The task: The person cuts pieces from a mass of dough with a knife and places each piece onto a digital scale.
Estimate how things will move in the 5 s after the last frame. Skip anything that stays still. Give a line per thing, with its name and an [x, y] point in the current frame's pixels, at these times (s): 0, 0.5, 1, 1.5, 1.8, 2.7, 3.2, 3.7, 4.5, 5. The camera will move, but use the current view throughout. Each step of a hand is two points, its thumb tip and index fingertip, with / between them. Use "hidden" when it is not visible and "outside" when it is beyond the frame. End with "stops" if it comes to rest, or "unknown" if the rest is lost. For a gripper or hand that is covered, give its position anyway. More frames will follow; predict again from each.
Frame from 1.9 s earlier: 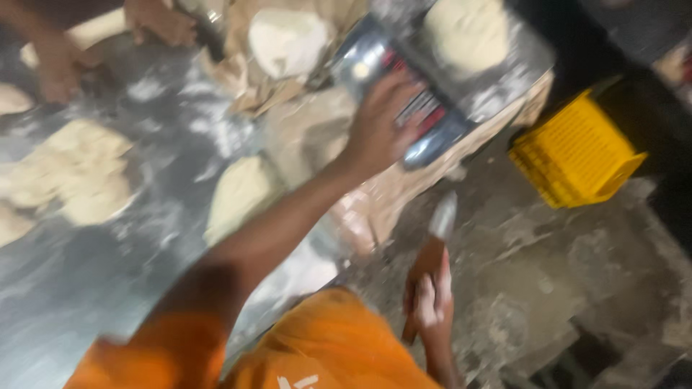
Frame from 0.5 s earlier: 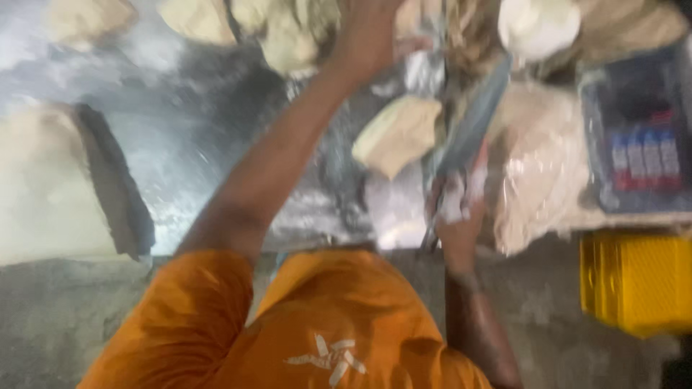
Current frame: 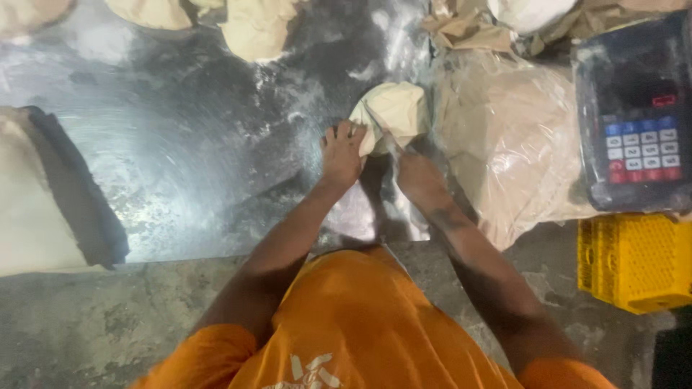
large kitchen knife: [384, 135] [393, 213] [476, 297] [521, 320] [518, 327] [365, 194] [504, 289] [544, 324] [363, 137] [494, 277]
angular dough chunk: [394, 111] [405, 143] stops
folded dough wedge: hidden [297, 191] [436, 184] outside outside stops
small dough scrap: hidden hidden hidden hidden hidden [332, 151] outside outside hidden hidden
left hand: [363, 159]/[362, 126] [298, 202]/[274, 164] [418, 178]/[399, 138] outside [456, 88]/[457, 59] [332, 145]/[330, 139] outside [604, 90]/[625, 64] [349, 149]/[342, 146] [401, 128]/[405, 119]
right hand: [402, 168]/[399, 156] [423, 245]/[408, 210] [467, 325]/[487, 296] [510, 346]/[533, 329] [500, 348]/[528, 331] [387, 214]/[380, 214] [495, 317]/[522, 294] [525, 345]/[555, 331] [375, 163]/[371, 131] [494, 298]/[511, 266]

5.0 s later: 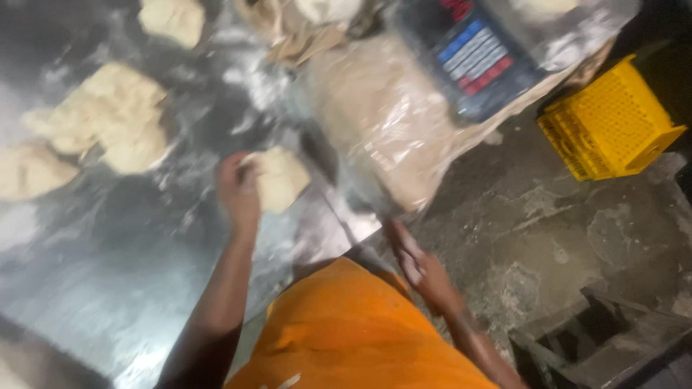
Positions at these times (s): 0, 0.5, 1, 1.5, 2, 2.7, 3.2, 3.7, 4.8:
large kitchen knife: [391, 238] [472, 233] [372, 198] [244, 185] [391, 203] [499, 221] [277, 193] [273, 186] [233, 188]
left hand: [251, 168]/[249, 159] outside [253, 196]/[231, 188] [235, 194]/[230, 192] [267, 152]/[268, 146] [366, 61]/[361, 30] [246, 197]/[237, 194] [230, 198]/[226, 191] [234, 204]/[232, 199]
right hand: [403, 255]/[398, 222] [468, 256]/[485, 229] [386, 225]/[385, 192] [247, 209]/[236, 186] [396, 230]/[394, 206] [488, 249]/[508, 222] [305, 222]/[293, 189] [303, 219]/[289, 185] [249, 194]/[235, 166]

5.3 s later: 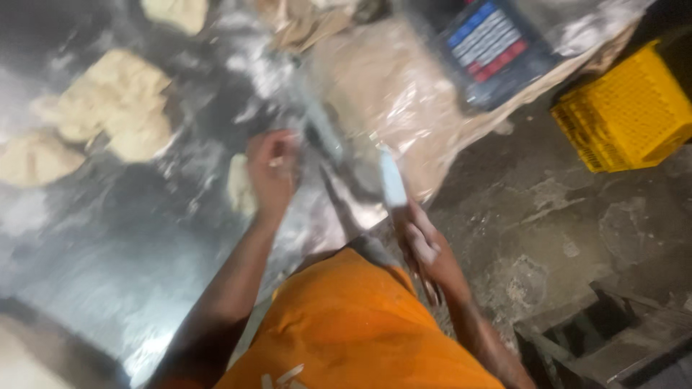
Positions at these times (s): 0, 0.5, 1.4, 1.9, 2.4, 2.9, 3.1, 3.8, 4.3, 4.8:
large kitchen knife: [396, 194] [502, 209] [305, 200] [490, 197] [539, 221] [430, 187] [347, 186] [300, 205] [268, 144] [249, 163]
angular dough chunk: [243, 186] [243, 186] [243, 186] [243, 186] [243, 186] [243, 186] [243, 186] [243, 186] [258, 167] [244, 162]
folded dough wedge: outside outside outside outside outside [203, 270] [196, 264] outside hidden hidden
left hand: [290, 143]/[289, 137] outside [254, 199]/[234, 180] [537, 39]/outside outside [237, 267]/[202, 258] [237, 261]/[209, 256] [101, 67]/[34, 28] [279, 188]/[236, 151] [266, 192]/[245, 167]
right hand: [407, 228]/[404, 196] [498, 237]/[512, 212] [334, 239]/[325, 198] [485, 233]/[500, 201] [529, 253]/[550, 234] [440, 214]/[446, 175] [363, 220]/[361, 175] [313, 227]/[308, 188] [305, 173]/[298, 159] [275, 176]/[243, 157]

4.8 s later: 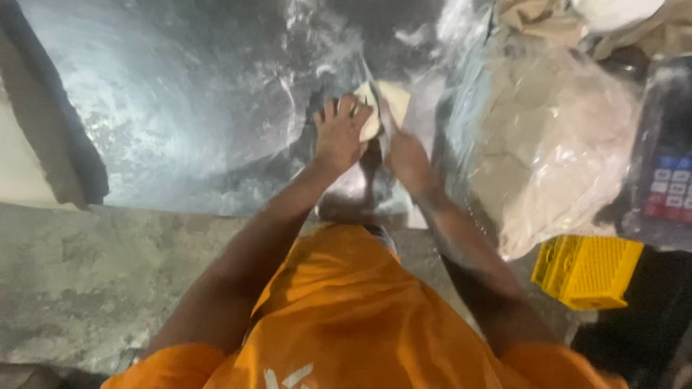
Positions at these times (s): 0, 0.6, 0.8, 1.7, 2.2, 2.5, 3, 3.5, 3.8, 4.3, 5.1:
large kitchen knife: [378, 103] [407, 214] [485, 272] [532, 355] [432, 167] [407, 105] [489, 256] [571, 323] [573, 315] [410, 158] [385, 130]
angular dough chunk: [389, 105] [448, 188] [448, 188] [448, 188] [414, 127] [430, 157] stops
lumpy dough portion: hidden [313, 125] [417, 161] outside stops
left hand: [364, 143]/[368, 103] [320, 121]/[292, 96] [408, 160]/[389, 126] [507, 140]/[516, 119] [393, 142]/[387, 129] [393, 134]/[389, 127] [462, 139]/[459, 129] outside [499, 109]/[505, 95] [380, 172]/[377, 159] [359, 141]/[359, 134]
right hand: [387, 135]/[382, 94] [427, 270]/[423, 260] [472, 325]/[492, 298] [517, 372]/[542, 358] [430, 208]/[435, 184] [414, 161]/[414, 142] [485, 293]/[501, 258] [558, 337]/[582, 324] [555, 334]/[577, 316] [421, 208]/[427, 176] [394, 185]/[396, 167]

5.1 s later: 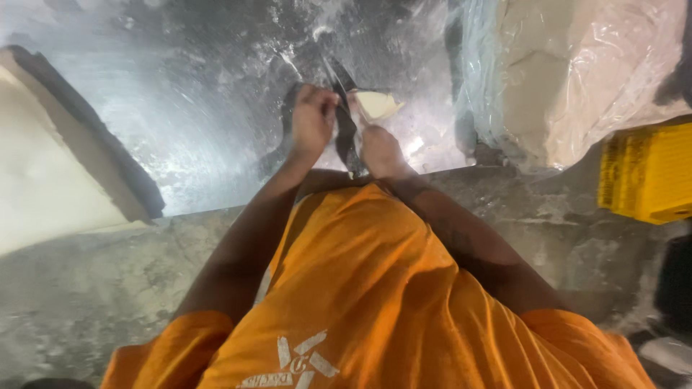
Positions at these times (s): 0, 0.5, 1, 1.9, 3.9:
large kitchen knife: [341, 92] [502, 169] [590, 244] [518, 161] [479, 142]
angular dough chunk: [375, 105] [375, 105] [381, 105] [391, 107] [368, 99]
left hand: [317, 108]/[315, 101] [419, 88]/[418, 78] outside [378, 111]/[369, 87] unknown
right hand: [365, 142]/[362, 124] [495, 208]/[510, 177] [571, 261]/[606, 246] [512, 212]/[541, 172] [475, 189]/[505, 150]

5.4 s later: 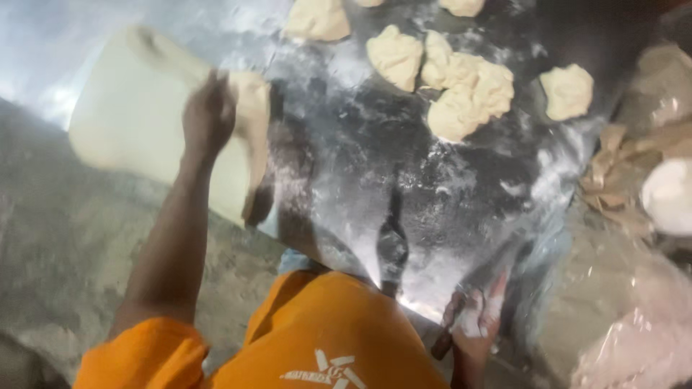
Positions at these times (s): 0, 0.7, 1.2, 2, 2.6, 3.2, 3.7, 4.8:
large kitchen knife: [487, 276] [548, 311] [649, 308] [663, 302] [659, 324] [639, 357] [672, 314] [290, 160]
angular dough chunk: [229, 86] [203, 98] [203, 98] [203, 98] [203, 98] [203, 98] hidden hidden
left hand: [219, 88]/[203, 66] [318, 161]/[308, 131] [482, 169]/[480, 138] [401, 190]/[400, 166] [426, 261]/[443, 237] [306, 201]/[304, 172] [368, 236]/[380, 208] [259, 120]/[259, 84]
right hand: [471, 296]/[502, 271] [523, 344]/[550, 328] [628, 330]/[643, 319] [629, 320]/[646, 313] [634, 340]/[623, 329] [598, 361]/[609, 360] [570, 300]/[577, 301] [286, 174]/[289, 168]

